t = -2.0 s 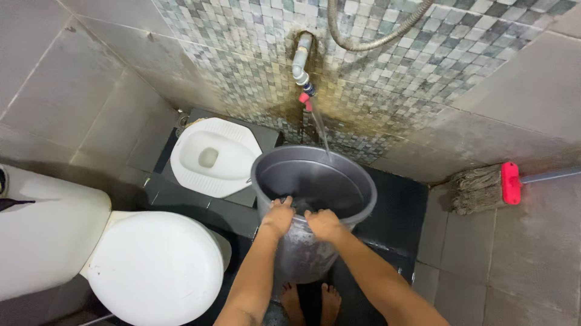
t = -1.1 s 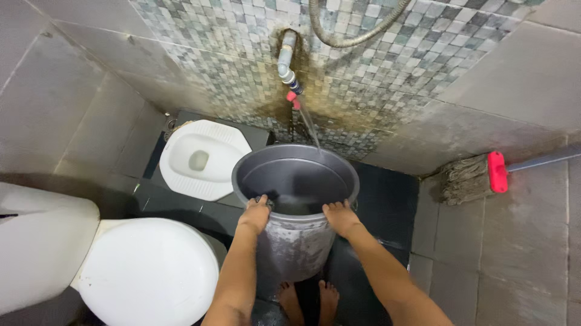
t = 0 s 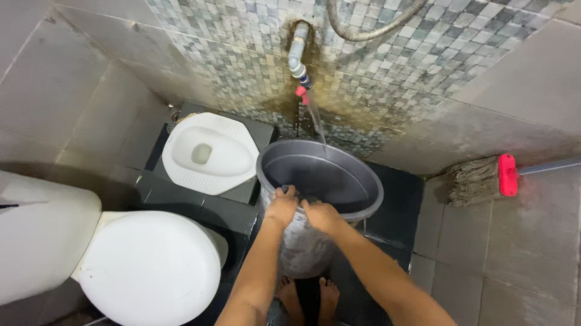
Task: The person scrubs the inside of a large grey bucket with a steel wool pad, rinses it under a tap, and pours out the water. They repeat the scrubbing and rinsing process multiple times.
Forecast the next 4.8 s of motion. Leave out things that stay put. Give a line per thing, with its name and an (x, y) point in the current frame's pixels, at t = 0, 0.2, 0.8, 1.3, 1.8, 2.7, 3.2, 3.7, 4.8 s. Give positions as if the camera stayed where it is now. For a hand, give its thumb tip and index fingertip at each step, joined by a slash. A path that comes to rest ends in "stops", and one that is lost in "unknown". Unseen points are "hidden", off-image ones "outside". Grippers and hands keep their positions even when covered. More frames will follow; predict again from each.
large grey bucket: (315, 201) (312, 202) (306, 200) (309, 201) (314, 200) (290, 200) (278, 207) (277, 203) (270, 179)
steel wool pad: (288, 190) (284, 190) (273, 189) (274, 188) (286, 194) hidden hidden hidden hidden
left hand: (292, 206)/(293, 204) (289, 204)/(290, 201) (275, 205)/(279, 194) (274, 204)/(279, 197) (287, 210)/(293, 199) (272, 221)/(272, 215) (269, 227)/(268, 220) (272, 232)/(272, 225) (218, 227)/(211, 216)
right hand: (310, 214)/(308, 205) (327, 215)/(325, 211) (344, 207)/(333, 199) (339, 217)/(331, 210) (317, 209)/(313, 201) (306, 192)/(303, 172) (292, 191)/(298, 188) (275, 204)/(281, 195) (199, 205)/(210, 189)

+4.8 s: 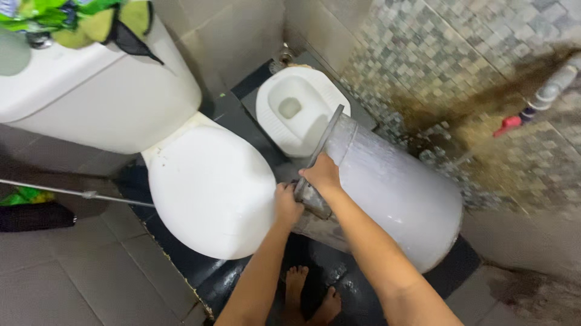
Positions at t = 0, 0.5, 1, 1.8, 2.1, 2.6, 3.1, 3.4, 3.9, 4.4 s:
large grey bucket: (381, 190) (371, 180) (370, 176) (380, 192) (375, 203) (356, 215) (377, 210) (391, 213) (404, 221) (402, 224)
left hand: (298, 200)/(297, 185) (279, 201)/(273, 182) (278, 205)/(267, 185) (303, 209)/(298, 191) (305, 213)/(309, 201) (335, 226)/(344, 213) (368, 235)/(373, 232) (378, 237)/(382, 233) (378, 240)/(383, 236) (365, 243)/(379, 236)
right hand: (300, 171)/(317, 162) (277, 168)/(290, 157) (267, 169)/(281, 157) (305, 174)/(321, 167) (321, 182)/(336, 175) (365, 202)/(378, 207) (398, 227)/(400, 229) (407, 231)/(404, 236) (425, 264)/(446, 245) (436, 267)/(432, 256)

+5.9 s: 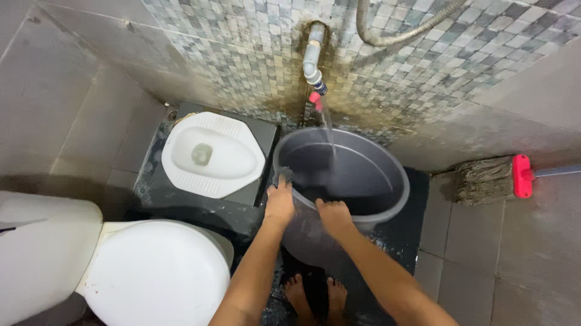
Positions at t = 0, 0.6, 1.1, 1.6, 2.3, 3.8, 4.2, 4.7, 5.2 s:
large grey bucket: (336, 193) (340, 191) (333, 189) (334, 189) (332, 192) (281, 269) (163, 315) (94, 316) (81, 317)
steel wool pad: (285, 174) (283, 167) (273, 171) (273, 169) (267, 175) (86, 317) outside outside outside
left hand: (290, 201)/(287, 182) (306, 193)/(289, 175) (294, 194)/(279, 176) (294, 193)/(279, 175) (288, 198)/(273, 182) (161, 311)/(111, 306) outside outside outside
right hand: (326, 214)/(323, 208) (316, 224)/(317, 201) (320, 193)/(320, 181) (321, 119)/(323, 104) (382, 194)/(402, 183) (377, 199)/(383, 203) (264, 215)/(271, 210) (183, 217)/(189, 201) (156, 215)/(160, 192)

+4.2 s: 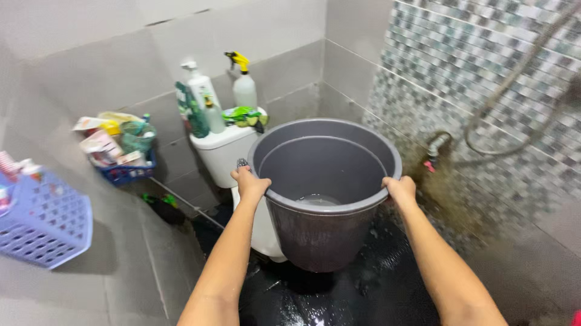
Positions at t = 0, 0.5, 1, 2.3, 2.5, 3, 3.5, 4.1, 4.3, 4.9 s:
large grey bucket: (324, 188) (288, 180) (274, 181) (278, 178) (278, 178) (277, 180) (280, 182) (283, 178) stops
steel wool pad: (242, 165) (211, 183) (206, 204) (256, 176) (243, 181) (221, 190) (213, 187) (221, 195) (221, 188) (221, 171)
left hand: (267, 181)/(248, 170) (239, 195)/(219, 186) (239, 212)/(214, 205) (277, 196)/(253, 178) (250, 196)/(236, 180) (210, 187)/(198, 180) (211, 185)/(200, 177) (214, 187)/(202, 178) stops
right hand: (384, 183)/(386, 186) (341, 173)/(345, 171) (323, 170)/(328, 165) (254, 178)/(253, 167) (243, 181)/(241, 173) (221, 194)/(223, 180) (214, 194)/(211, 180) (225, 198)/(218, 181) (231, 207)/(219, 192) (222, 177)/(226, 158)

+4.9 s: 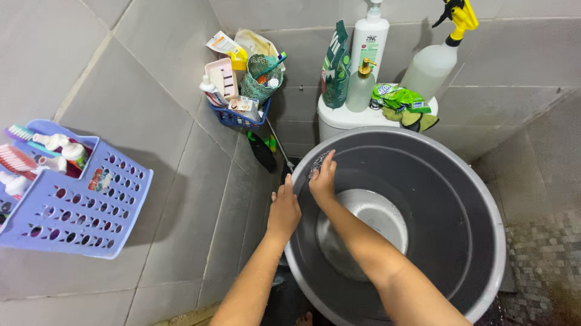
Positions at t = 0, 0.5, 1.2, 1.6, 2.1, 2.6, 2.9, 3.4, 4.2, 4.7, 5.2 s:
large grey bucket: (393, 230) (390, 233) (393, 230) (390, 234) (394, 234) (393, 228) (391, 232) (396, 235) (380, 232) (373, 240) (381, 242)
steel wool pad: (319, 165) (317, 170) (315, 176) (298, 224) (310, 179) (304, 189) (306, 195) (309, 204) (302, 191) (302, 196) (308, 196)
left hand: (295, 196)/(287, 175) (298, 192)/(289, 170) (296, 188)/(290, 170) (296, 189)/(289, 168) (296, 191)/(290, 171) (298, 192)/(289, 171) (301, 194)/(293, 173) (304, 196)/(295, 175) (296, 201)/(298, 171) (298, 214)/(306, 185) (298, 210)/(306, 185)
right hand: (315, 172)/(333, 152) (298, 221)/(296, 205) (310, 181)/(327, 160) (298, 226)/(293, 205) (307, 188)/(322, 165) (297, 193)/(314, 174) (294, 210)/(302, 198) (304, 200)/(312, 193) (299, 195)/(309, 179) (298, 200)/(308, 189) (305, 203)/(317, 187)

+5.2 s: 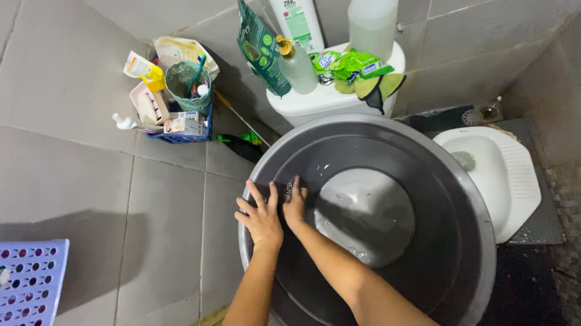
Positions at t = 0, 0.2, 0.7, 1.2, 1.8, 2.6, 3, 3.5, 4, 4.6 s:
large grey bucket: (367, 231) (369, 231) (367, 224) (369, 221) (372, 223) (368, 219) (373, 216) (368, 225) (344, 232) (331, 235)
steel wool pad: (290, 189) (296, 202) (297, 180) (297, 193) (307, 182) (299, 179) (305, 178) (284, 180) (252, 206) (253, 242)
left hand: (268, 211)/(271, 183) (268, 212)/(272, 182) (268, 207)/(271, 182) (267, 207)/(271, 182) (266, 207)/(271, 181) (269, 204)/(272, 178) (271, 202)/(274, 176) (270, 207)/(268, 177) (245, 223)/(246, 215) (234, 243)/(234, 232)
right hand: (287, 196)/(298, 177) (294, 205)/(295, 195) (295, 182)/(305, 170) (295, 197)/(295, 193) (304, 180)/(305, 173) (297, 179)/(297, 176) (300, 181)/(305, 174) (277, 184)/(281, 173) (250, 213)/(258, 190) (255, 252)/(256, 231)

